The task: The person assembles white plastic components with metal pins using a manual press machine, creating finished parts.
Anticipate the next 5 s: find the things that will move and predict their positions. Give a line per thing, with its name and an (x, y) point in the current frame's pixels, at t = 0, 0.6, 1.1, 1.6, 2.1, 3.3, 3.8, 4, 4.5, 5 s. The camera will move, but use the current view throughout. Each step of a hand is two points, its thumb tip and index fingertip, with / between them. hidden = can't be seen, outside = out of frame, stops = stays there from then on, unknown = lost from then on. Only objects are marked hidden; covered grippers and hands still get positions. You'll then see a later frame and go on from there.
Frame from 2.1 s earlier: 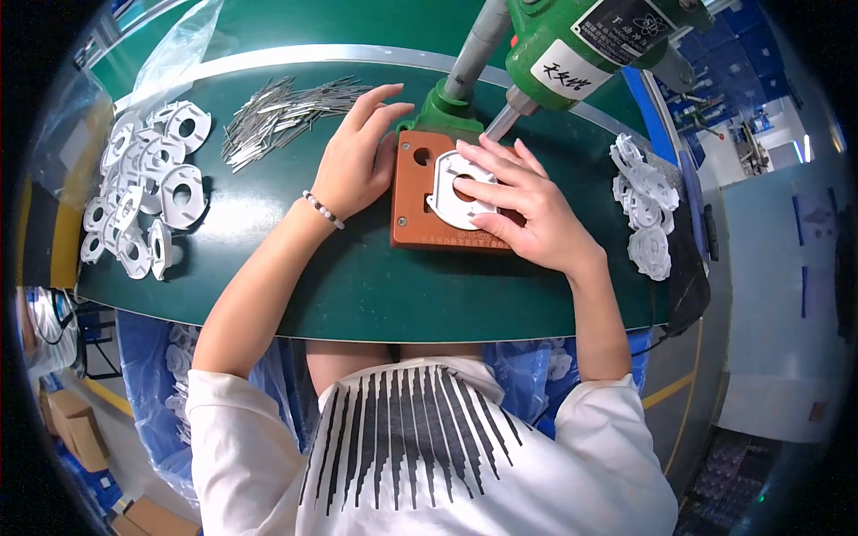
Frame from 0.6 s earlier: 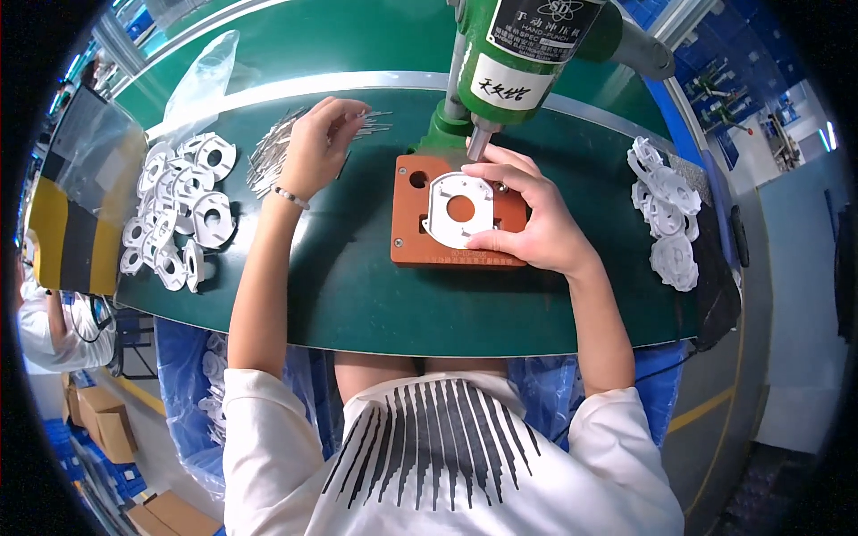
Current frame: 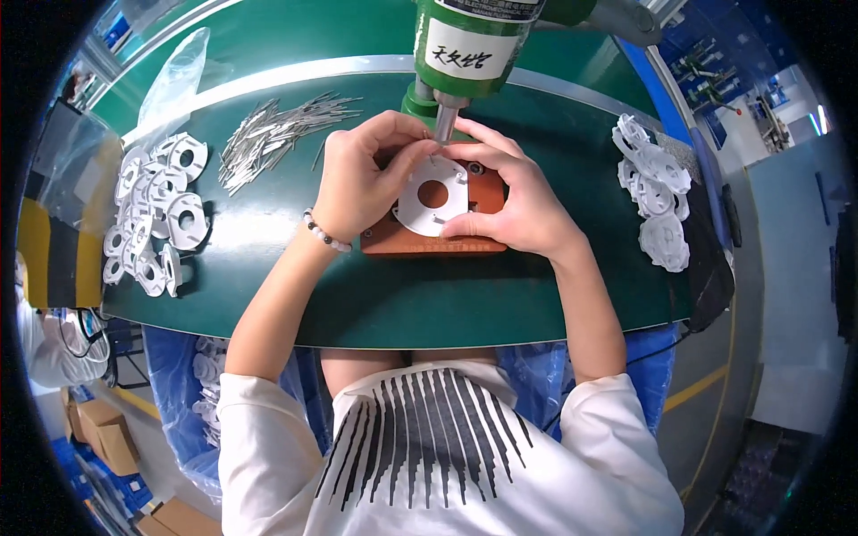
white plastic ring plate: (433, 194) (434, 195) (434, 194) (435, 194) (435, 194) (438, 193) (438, 193) (438, 193) (440, 198) (176, 121)
press lever with red knob: hidden hidden hidden hidden hidden hidden (734, 206) hidden (507, 30) (507, 30)
left hand: (428, 146)/(422, 137) (432, 150)/(425, 141) (433, 152)/(428, 140) (432, 152)/(431, 143) (435, 152)/(435, 141) (402, 156)/(425, 125) (403, 153)/(429, 127) (403, 154)/(421, 121) (451, 230)/(457, 166) (188, 115)/(162, 116)
right hand: (442, 233)/(449, 154) (441, 235)/(464, 122) (440, 238)/(475, 110) (443, 234)/(448, 174) (444, 233)/(450, 175) unknown

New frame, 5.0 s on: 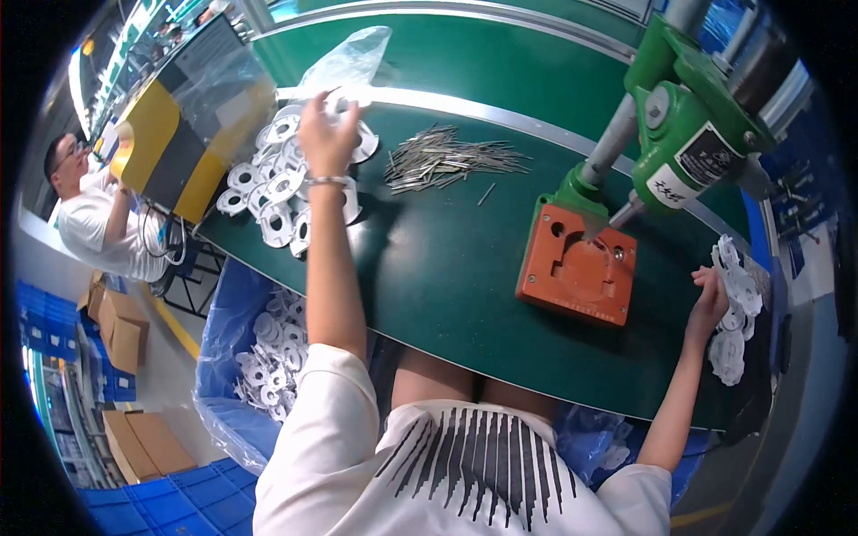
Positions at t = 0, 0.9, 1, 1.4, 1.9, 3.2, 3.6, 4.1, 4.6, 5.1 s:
white plastic ring plate: hidden (738, 291) (735, 280) (740, 286) (741, 289) (761, 258) (576, 263) (586, 261) (590, 270) (573, 268)
left hand: (361, 103)/(332, 92) (494, 192)/(508, 167) (499, 200)/(515, 174) (498, 198)/(514, 172) (489, 197)/(507, 174) (498, 202)/(516, 187) (502, 205)/(519, 193) (504, 212)/(521, 203) (550, 257)/(569, 229) (533, 242)/(567, 239)
right hand: (713, 271)/(697, 281) (739, 297)/(748, 289) (741, 298)/(744, 291) (738, 300)/(749, 290) (755, 302)/(761, 280) (761, 277)/(766, 265) (603, 290)/(581, 269) (590, 280)/(594, 247) (607, 275)/(616, 244) (554, 306)/(558, 296)

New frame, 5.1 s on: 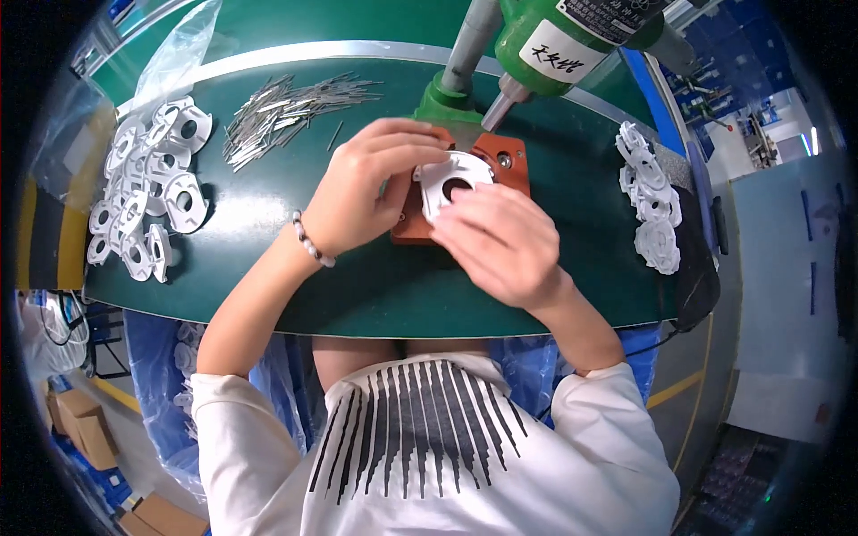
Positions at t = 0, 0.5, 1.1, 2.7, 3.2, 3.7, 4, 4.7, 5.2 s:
thin metal pin: hidden hidden hidden hidden hidden (333, 107) (383, 113) (464, 146) (461, 146)
left hand: (403, 172)/(442, 157) (418, 188)/(424, 178) (476, 246)/(482, 173) (451, 219)/(473, 200) (336, 126)/(314, 117) (343, 118)/(341, 107) (368, 117)/(385, 89) (458, 134)/(456, 131) (457, 136)/(458, 128)
right hand: (446, 239)/(446, 226) (487, 217)/(480, 214) (492, 177)/(502, 153) (485, 171)/(494, 164) (512, 146)/(514, 136) (511, 154)/(511, 152) (501, 158)/(499, 154) (482, 175)/(486, 161) (479, 175)/(487, 162)

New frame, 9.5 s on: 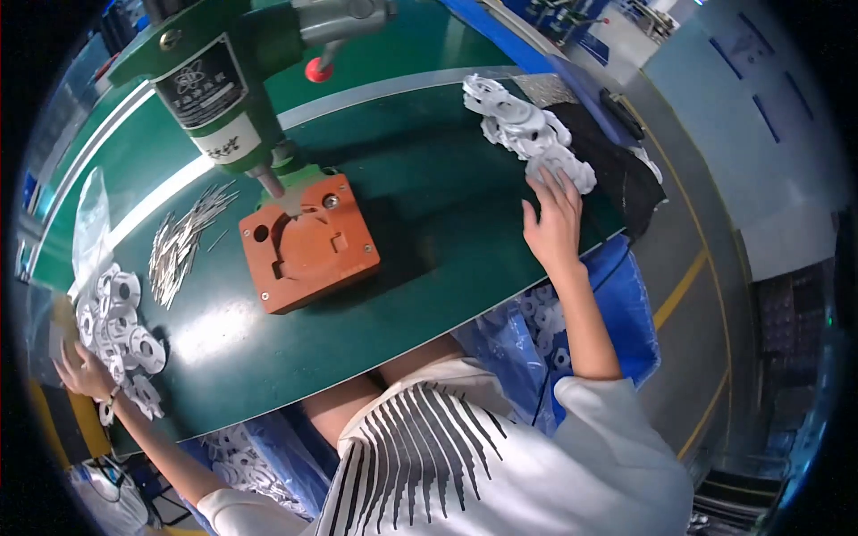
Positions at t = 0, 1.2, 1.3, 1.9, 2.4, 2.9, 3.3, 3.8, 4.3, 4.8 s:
white plastic ring plate: hidden (437, 135) (397, 156) (303, 234) (307, 235) (305, 237) (307, 239) (295, 244) stops
left hand: (71, 342)/(61, 338) (213, 229)/(209, 200) (211, 231)/(206, 204) (219, 230)/(214, 202) (218, 233)/(217, 207) (222, 240)/(214, 233) (228, 239)/(222, 233) (228, 226)/(222, 212) (227, 230)/(224, 224) (221, 237)/(225, 211)
right hand: (527, 202)/(531, 179) (455, 168)/(449, 151) (422, 188)/(415, 171) (310, 240)/(295, 227) (331, 257)/(322, 228) (330, 256)/(309, 210) (321, 297)/(307, 228) (319, 240)/(316, 225) (337, 209)/(334, 218) (335, 209)/(336, 220)

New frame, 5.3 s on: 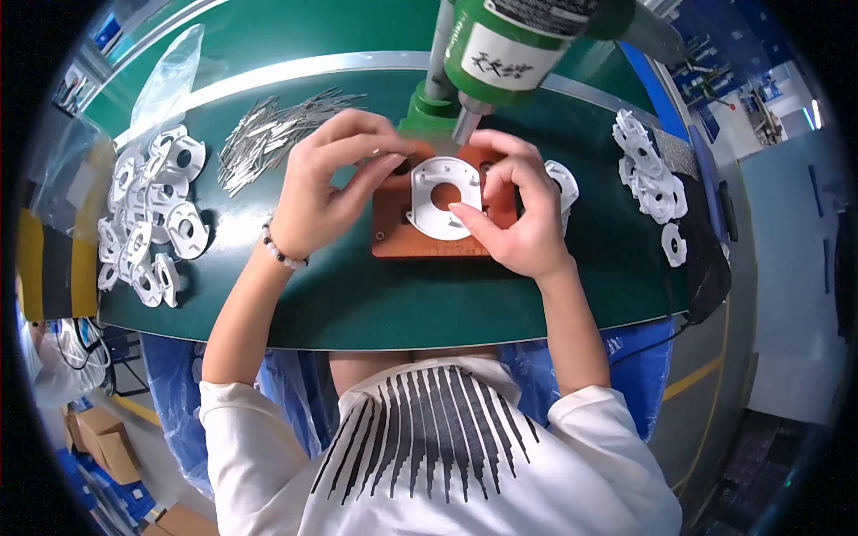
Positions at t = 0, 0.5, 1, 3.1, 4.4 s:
white plastic ring plate: (445, 197) (445, 199) (444, 197) (461, 199) (230, 95)
press lever with red knob: hidden hidden hidden (710, 177) (522, 36)
left hand: (396, 157)/(406, 146) (443, 160)/(447, 146) (443, 164)/(444, 150) (441, 181)/(439, 164) (213, 86)/(218, 73)
right hand: (459, 211)/(486, 188) (450, 220)/(463, 157) (450, 219)/(466, 149) (758, 328)/(749, 339) (577, 183)/(579, 173)

